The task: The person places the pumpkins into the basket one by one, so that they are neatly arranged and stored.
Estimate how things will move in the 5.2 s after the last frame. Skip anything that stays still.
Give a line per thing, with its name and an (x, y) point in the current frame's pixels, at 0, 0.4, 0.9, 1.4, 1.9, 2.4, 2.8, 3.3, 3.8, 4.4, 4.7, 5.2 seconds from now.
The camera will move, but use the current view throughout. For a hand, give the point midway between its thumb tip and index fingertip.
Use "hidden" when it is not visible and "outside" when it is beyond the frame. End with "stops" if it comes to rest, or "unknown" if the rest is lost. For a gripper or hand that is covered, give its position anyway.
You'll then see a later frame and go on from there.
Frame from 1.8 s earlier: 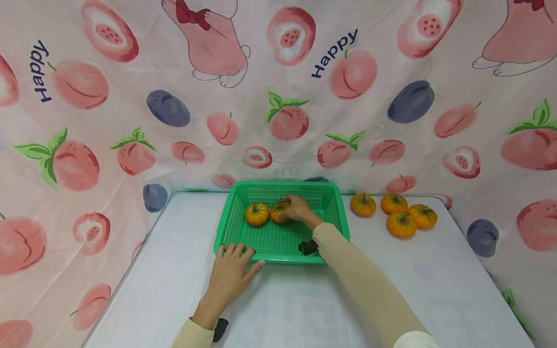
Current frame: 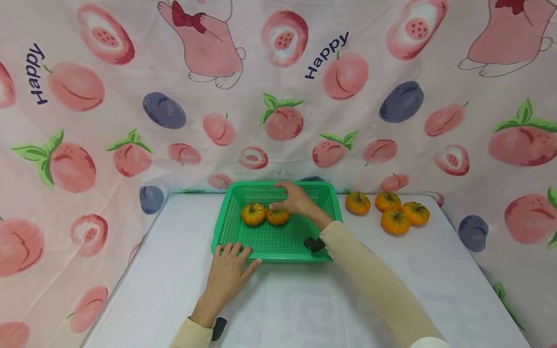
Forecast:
right hand: (273, 196) (275, 194) (282, 198) (288, 202) (297, 205) (309, 207) (318, 209) (329, 209) (342, 209) (357, 207) (364, 207) (376, 207)

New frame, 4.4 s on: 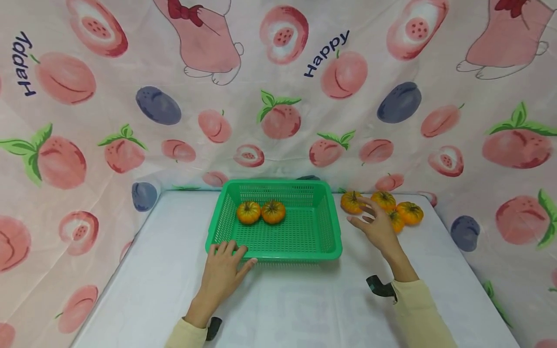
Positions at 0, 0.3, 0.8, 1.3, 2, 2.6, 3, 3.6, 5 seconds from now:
right hand: (353, 207) (360, 207) (372, 207) (384, 208) (391, 213) (400, 216) (399, 218) (395, 219) (390, 218)

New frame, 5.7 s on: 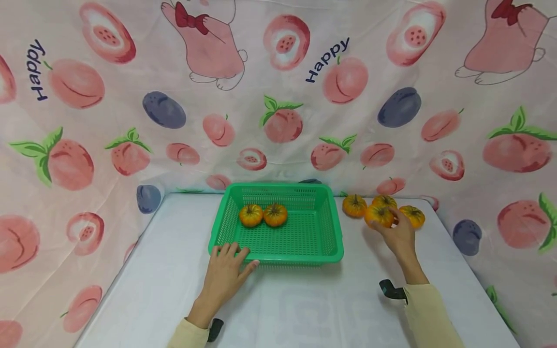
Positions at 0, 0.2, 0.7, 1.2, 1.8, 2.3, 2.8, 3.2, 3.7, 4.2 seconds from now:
small orange pumpkin: (379, 216) (376, 214) (369, 211) (358, 206) (347, 201) (337, 200) (328, 201) (319, 202) (309, 200) (305, 199)
right hand: (383, 213) (380, 212) (372, 209) (362, 203) (349, 199) (341, 198) (330, 199) (322, 200) (312, 197) (307, 196)

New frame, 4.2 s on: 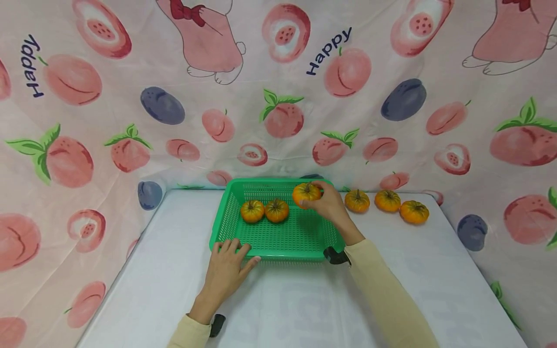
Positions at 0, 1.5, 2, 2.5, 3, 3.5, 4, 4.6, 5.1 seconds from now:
small orange pumpkin: (306, 195) (301, 202) (301, 206) (301, 210) stops
right hand: (308, 192) (303, 197) (303, 201) (304, 205) (303, 206) (302, 198) (299, 190) (297, 183) (305, 183)

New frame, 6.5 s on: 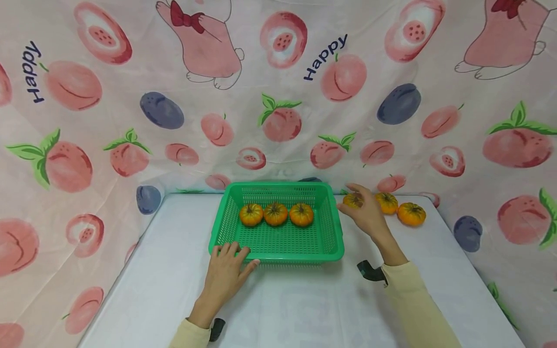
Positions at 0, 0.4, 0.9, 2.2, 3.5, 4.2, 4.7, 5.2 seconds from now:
small orange pumpkin: (354, 203) (354, 203) (354, 203) (354, 203) (355, 203) (357, 198) (359, 193) (358, 192)
right hand: (345, 195) (351, 196) (355, 199) (359, 198) (357, 201) (359, 197) (361, 190) (360, 189)

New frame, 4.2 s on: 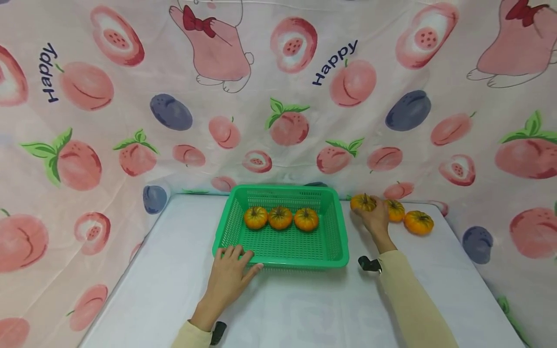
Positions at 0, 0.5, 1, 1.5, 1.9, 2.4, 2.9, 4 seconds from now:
small orange pumpkin: (363, 204) (365, 198) (365, 198) (358, 200) (352, 206) (345, 209) (336, 211) (309, 214)
right hand: (365, 203) (368, 196) (367, 194) (360, 198) (353, 203) (346, 206) (338, 208) (310, 210)

